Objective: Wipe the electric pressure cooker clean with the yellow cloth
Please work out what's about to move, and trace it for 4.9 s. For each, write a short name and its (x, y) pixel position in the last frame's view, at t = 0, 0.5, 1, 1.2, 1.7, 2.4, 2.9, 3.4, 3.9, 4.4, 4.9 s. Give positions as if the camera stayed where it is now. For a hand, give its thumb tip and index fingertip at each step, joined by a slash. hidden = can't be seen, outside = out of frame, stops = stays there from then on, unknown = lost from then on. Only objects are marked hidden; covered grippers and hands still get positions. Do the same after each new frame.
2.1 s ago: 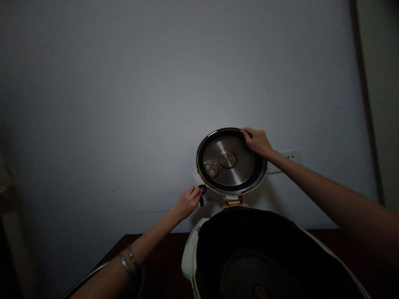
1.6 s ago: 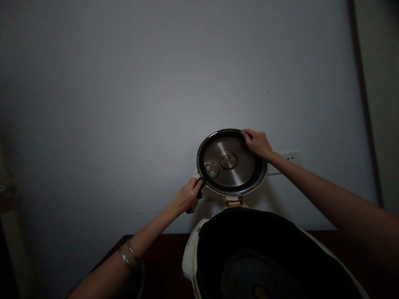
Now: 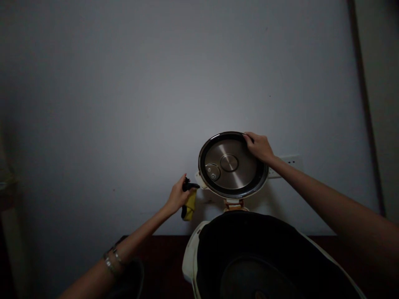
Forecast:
yellow cloth with black trim: (189, 203) (201, 195) (207, 191) (204, 192) (201, 189) (204, 192) (203, 191) (189, 192) (186, 215) (184, 215) (192, 211)
left hand: (192, 188)/(189, 174) (197, 191)/(210, 183) (202, 197)/(212, 192) (199, 200)/(208, 195) (196, 195)/(205, 189) (199, 199)/(208, 192) (196, 196)/(206, 191) (190, 185)/(202, 176) (189, 203)/(204, 197) (185, 204)/(202, 198) (193, 196)/(201, 192)

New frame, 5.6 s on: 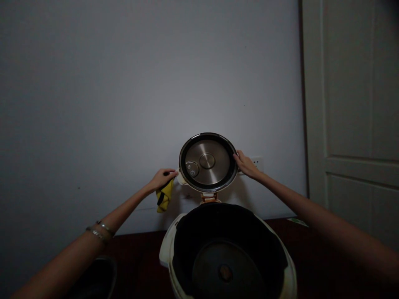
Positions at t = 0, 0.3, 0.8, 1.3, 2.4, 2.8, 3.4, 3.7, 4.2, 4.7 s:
yellow cloth with black trim: (164, 195) (166, 196) (167, 198) (166, 199) (165, 199) (165, 198) (156, 197) (148, 186) (190, 179) (211, 186)
left hand: (178, 172)/(178, 174) (180, 174)/(179, 177) (180, 176)/(179, 181) (179, 178)/(178, 176) (178, 177)/(173, 166) (178, 177)/(172, 167) (170, 176)/(165, 167) (161, 165)/(156, 158) (190, 140)/(183, 129) (157, 190)/(157, 183)
right hand: (233, 155)/(232, 155) (233, 156)/(231, 157) (232, 154)/(229, 154) (231, 154)/(230, 152) (232, 156)/(232, 152) (232, 157)/(233, 153) (245, 154)/(244, 150) (252, 150)/(249, 149) (185, 183)/(178, 158) (203, 194)/(199, 178)

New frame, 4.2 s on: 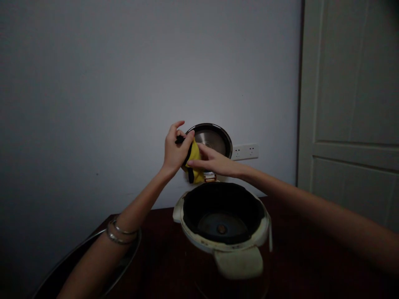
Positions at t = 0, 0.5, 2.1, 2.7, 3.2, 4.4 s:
yellow cloth with black trim: (193, 161) (209, 167) (175, 203) (184, 188) (185, 188) (185, 199)
left hand: (192, 132)/(185, 123) (168, 170)/(167, 166) unknown
right hand: (189, 164)/(183, 146) (203, 172)/(199, 161) (180, 204)/(177, 202) (186, 187)/(183, 188) (182, 198)/(181, 199) (178, 208)/(176, 201)

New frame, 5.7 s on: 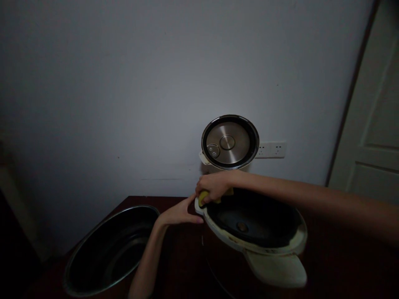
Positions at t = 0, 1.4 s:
yellow cloth with black trim: (208, 196) (223, 196)
left hand: (203, 224)/(205, 192) (202, 214)/(206, 197)
right hand: (205, 205)/(199, 200) (209, 227)/(213, 238)

